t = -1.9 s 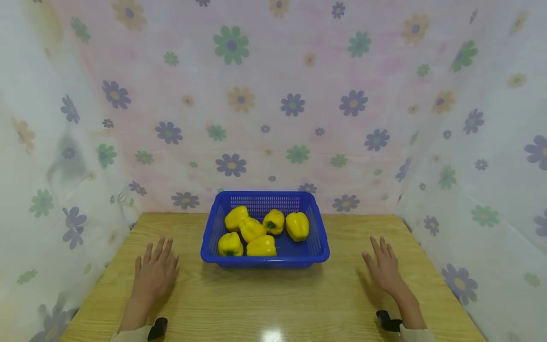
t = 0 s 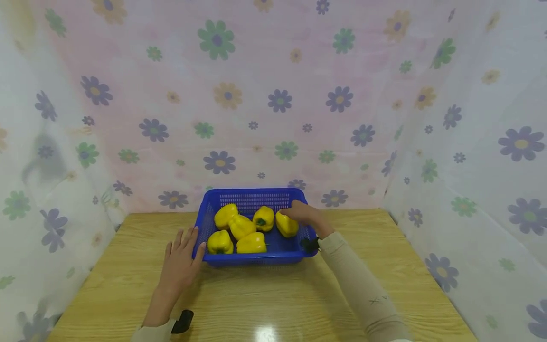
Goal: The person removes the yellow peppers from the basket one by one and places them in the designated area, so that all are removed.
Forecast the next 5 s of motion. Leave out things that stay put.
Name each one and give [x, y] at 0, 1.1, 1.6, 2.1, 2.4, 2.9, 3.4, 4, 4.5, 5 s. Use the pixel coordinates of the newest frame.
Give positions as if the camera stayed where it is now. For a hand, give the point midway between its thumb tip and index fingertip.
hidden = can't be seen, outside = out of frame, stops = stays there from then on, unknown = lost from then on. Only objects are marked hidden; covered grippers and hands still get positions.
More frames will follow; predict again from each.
yellow bell pepper: [287, 223] [275, 217] [275, 217] [276, 215] [277, 215] [277, 216] [277, 215] [277, 214] [276, 212] [274, 210]
right hand: [290, 211] [287, 212] [285, 212] [283, 208] [282, 207] [282, 210] [282, 210] [282, 209] [281, 206] [279, 203]

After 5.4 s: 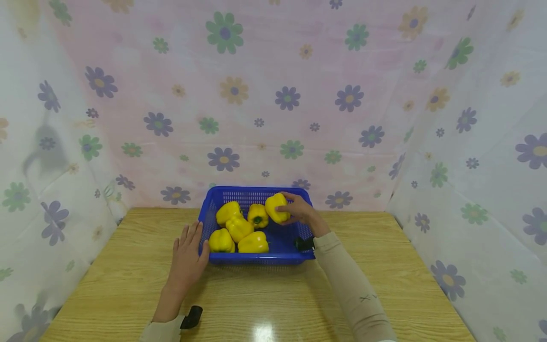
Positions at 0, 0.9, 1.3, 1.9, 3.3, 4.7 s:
yellow bell pepper: [278, 208] [278, 207] [280, 208] [281, 215] [301, 214] [320, 215]
right hand: [282, 201] [284, 200] [286, 201] [289, 208] [310, 207] [330, 208]

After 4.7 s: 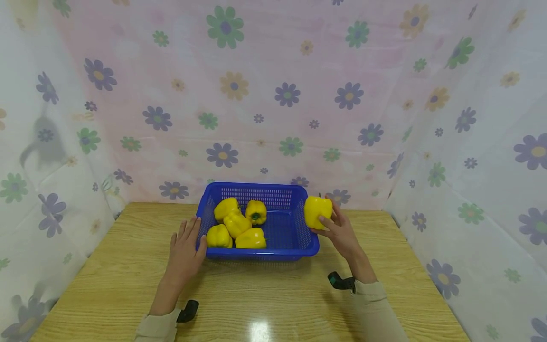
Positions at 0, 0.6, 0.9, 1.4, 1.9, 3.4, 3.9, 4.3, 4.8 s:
yellow bell pepper: [318, 213] [324, 211] [326, 211] [329, 215] [324, 222] stops
right hand: [328, 206] [335, 206] [336, 206] [339, 208] [332, 217] [324, 215] [326, 215] stops

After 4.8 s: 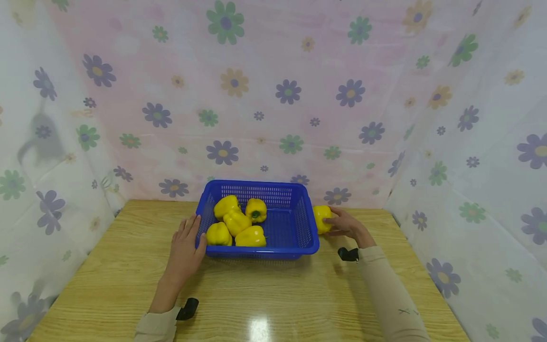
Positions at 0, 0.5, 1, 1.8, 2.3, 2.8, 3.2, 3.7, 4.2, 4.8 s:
right hand: [330, 214] [331, 214] [333, 215] [338, 214] [340, 214] [338, 212] [332, 208] [326, 204] [309, 210] [298, 217]

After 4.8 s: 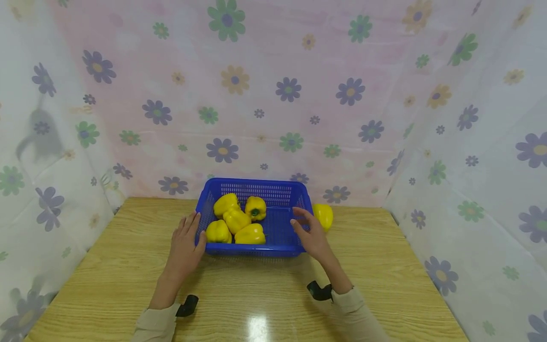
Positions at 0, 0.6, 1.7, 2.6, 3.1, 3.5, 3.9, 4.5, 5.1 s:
yellow bell pepper: [250, 236] [250, 236] [249, 235] [247, 232] [258, 232] stops
right hand: [297, 215] [285, 218] [262, 231] [255, 227] [261, 224] [259, 225] [259, 229] [260, 225] [261, 224]

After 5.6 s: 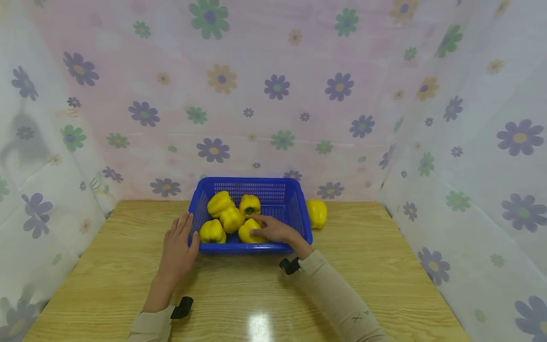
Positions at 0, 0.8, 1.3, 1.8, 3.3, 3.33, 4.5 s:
yellow bell pepper: [252, 232] [253, 230] [256, 225] [262, 221] [281, 223] [282, 223] [320, 216]
right hand: [253, 225] [253, 224] [258, 220] [265, 216] [291, 215] [292, 215] [332, 211]

